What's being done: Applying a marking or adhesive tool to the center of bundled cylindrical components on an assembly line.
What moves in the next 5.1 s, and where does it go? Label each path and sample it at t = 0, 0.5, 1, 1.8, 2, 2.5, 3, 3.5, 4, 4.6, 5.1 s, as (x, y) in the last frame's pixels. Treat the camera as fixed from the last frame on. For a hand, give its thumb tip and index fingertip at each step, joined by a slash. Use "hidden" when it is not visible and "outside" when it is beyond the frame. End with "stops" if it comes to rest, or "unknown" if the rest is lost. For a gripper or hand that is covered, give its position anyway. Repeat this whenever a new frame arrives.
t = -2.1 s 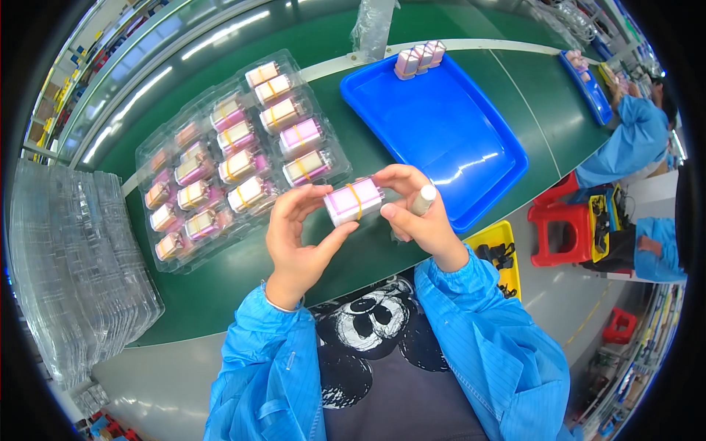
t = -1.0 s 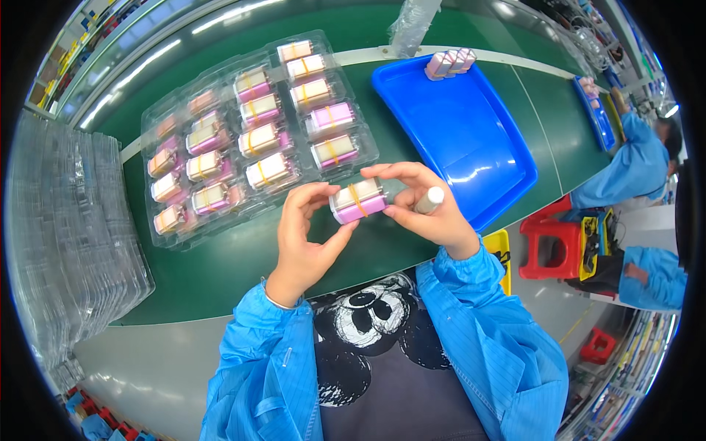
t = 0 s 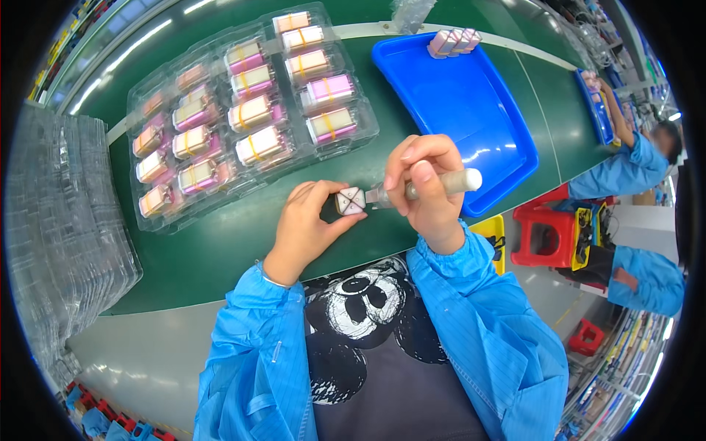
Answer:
white-capped applicator tool: (430, 186) (405, 201) (408, 207) (440, 178) (398, 170) (378, 186) (364, 194) (391, 185) (470, 170) (366, 215) (398, 196)
rubber-banded pink and white bundle: (350, 202) (349, 202) (348, 207) (346, 200) (342, 202) (334, 210) (319, 208) (333, 196) (325, 187) (330, 195) (346, 189)
left hand: (356, 215)/(343, 189) (358, 214)/(344, 191) (357, 215)/(348, 193) (355, 215)/(346, 185) (349, 214)/(346, 185) (329, 189)/(341, 177) (302, 187)/(329, 194) (311, 183)/(340, 164) (311, 183)/(321, 165) (304, 190)/(332, 176) (323, 193)/(338, 158)
right hand: (420, 169)/(404, 153) (367, 193)/(352, 184) (368, 200)/(356, 191) (409, 162)/(396, 157) (370, 175)/(362, 157) (349, 198)/(349, 185) (344, 206)/(336, 187) (370, 193)/(365, 162) (453, 144)/(441, 137) (348, 232)/(340, 163) (360, 221)/(358, 158)

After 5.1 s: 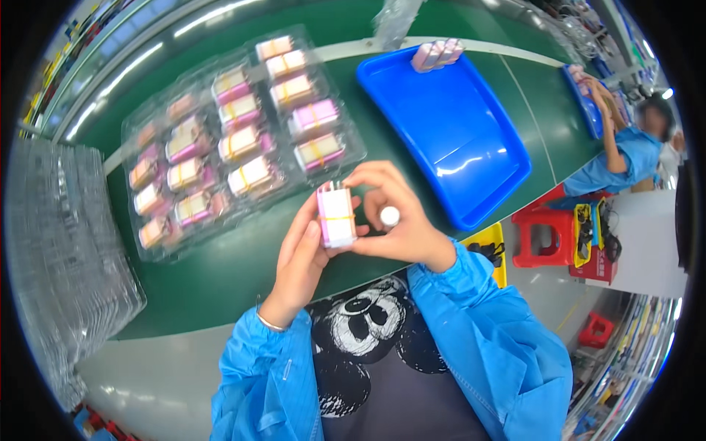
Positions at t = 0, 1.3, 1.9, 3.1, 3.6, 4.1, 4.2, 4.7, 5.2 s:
white-capped applicator tool: (388, 217) (414, 216) (463, 62) (444, 54) (449, 58) (430, 60) (437, 58) (381, 145) (430, 118)
rubber-banded pink and white bundle: (336, 215) (352, 208) (249, 48) (224, 74) stops
rubber-banded pink and white bundle: (425, 58) (425, 58) (425, 58) (425, 58) (429, 73) (425, 71) (427, 75) (379, 158) (384, 159)
rubber-banded pink and white bundle: (439, 54) (439, 54) (439, 54) (431, 58) (436, 58) (426, 58) (430, 61) (407, 91) (376, 133)
left hand: (315, 220)/(328, 184) (348, 232)/(319, 185) (244, 60)/(227, 43) (297, 70)/(287, 42) (249, 87)/(231, 56) (282, 182)/(257, 137) (282, 180)/(257, 136) (287, 180)/(267, 146) (329, 166)/(316, 136)
right hand: (353, 244)/(346, 184) (375, 226)/(363, 194) (449, 66)/(456, 48) (424, 70)/(437, 45) (437, 72)/(435, 42) (415, 79)/(419, 61) (422, 81)/(427, 64) (377, 168)/(367, 136) (407, 133)/(403, 91)

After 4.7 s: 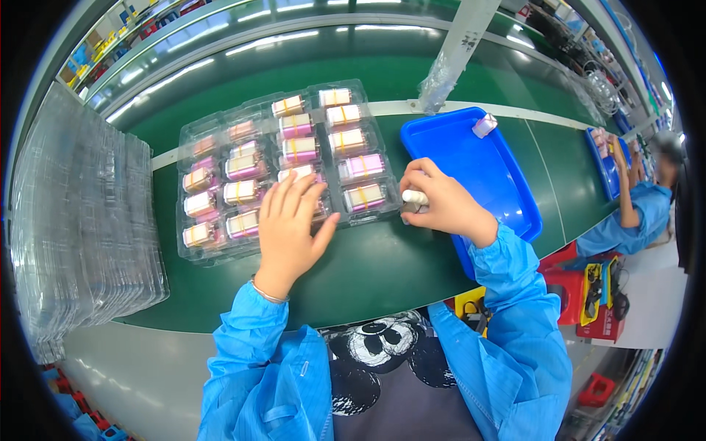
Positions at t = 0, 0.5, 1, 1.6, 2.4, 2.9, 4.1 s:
white-capped applicator tool: (415, 198) (459, 180) (494, 122) (402, 243) (534, 233) (539, 217) (449, 259)
rubber-banded pink and white bundle: (442, 154) (412, 188) stops
rubber-banded pink and white bundle: (484, 126) (484, 126) (482, 129) (393, 242) (399, 244) (399, 244) (386, 264)
left hand: (332, 216)/(321, 184) (369, 211)/(362, 182) (365, 207)/(361, 185) (327, 225)/(324, 212) (168, 286)/(152, 271) (155, 324)/(149, 316) (381, 280)/(383, 252)
right hand: (409, 218)/(405, 189) (438, 191)/(439, 154) (475, 126)/(482, 118) (394, 252)/(393, 225) (514, 222)/(519, 211) (519, 205)/(521, 197) (462, 237)/(442, 252)

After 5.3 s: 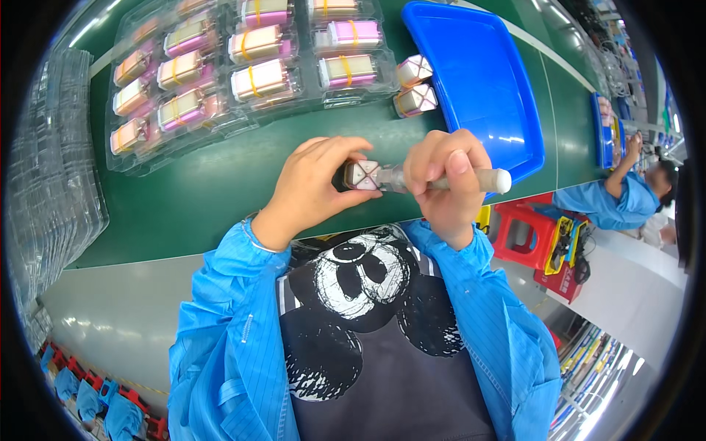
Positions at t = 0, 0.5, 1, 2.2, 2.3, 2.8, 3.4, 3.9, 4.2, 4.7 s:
white-capped applicator tool: (447, 179) (446, 191) (438, 191) (422, 207) (428, 205) (433, 208) (425, 207) (419, 143) (387, 135) (381, 138)
rubber-banded pink and white bundle: (363, 175) (362, 179) (353, 183) (350, 191) (348, 191) (347, 194) (348, 192) (309, 178) (310, 180) (335, 177)
left hand: (367, 192)/(365, 155) (362, 200)/(371, 164) (370, 201)/(365, 172) (361, 207)/(366, 174) (358, 215)/(372, 165) (358, 208)/(358, 182) (361, 207)/(355, 183) (233, 139)/(331, 127) (234, 134)/(335, 130) (257, 128)/(324, 131)
right hand: (458, 154)/(433, 172) (441, 175)/(429, 196) (437, 170)/(422, 194) (398, 187)/(394, 209) (407, 188)/(399, 211) (424, 194)/(412, 214) (398, 190)/(394, 210) (379, 139)/(378, 148) (349, 137)/(349, 142) (337, 155)/(333, 146)

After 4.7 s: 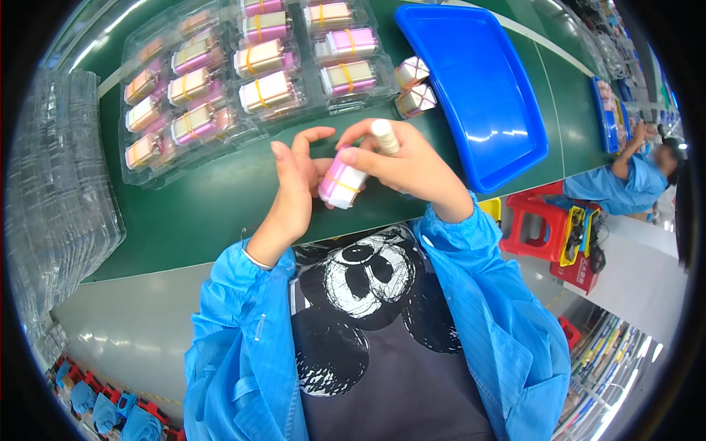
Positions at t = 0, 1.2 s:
white-capped applicator tool: (385, 139) (436, 104)
rubber-banded pink and white bundle: (344, 180) (327, 142)
left hand: (268, 136)/(331, 137) (311, 177)/(279, 129)
right hand: (345, 158)/(340, 150) (410, 114)/(421, 89)

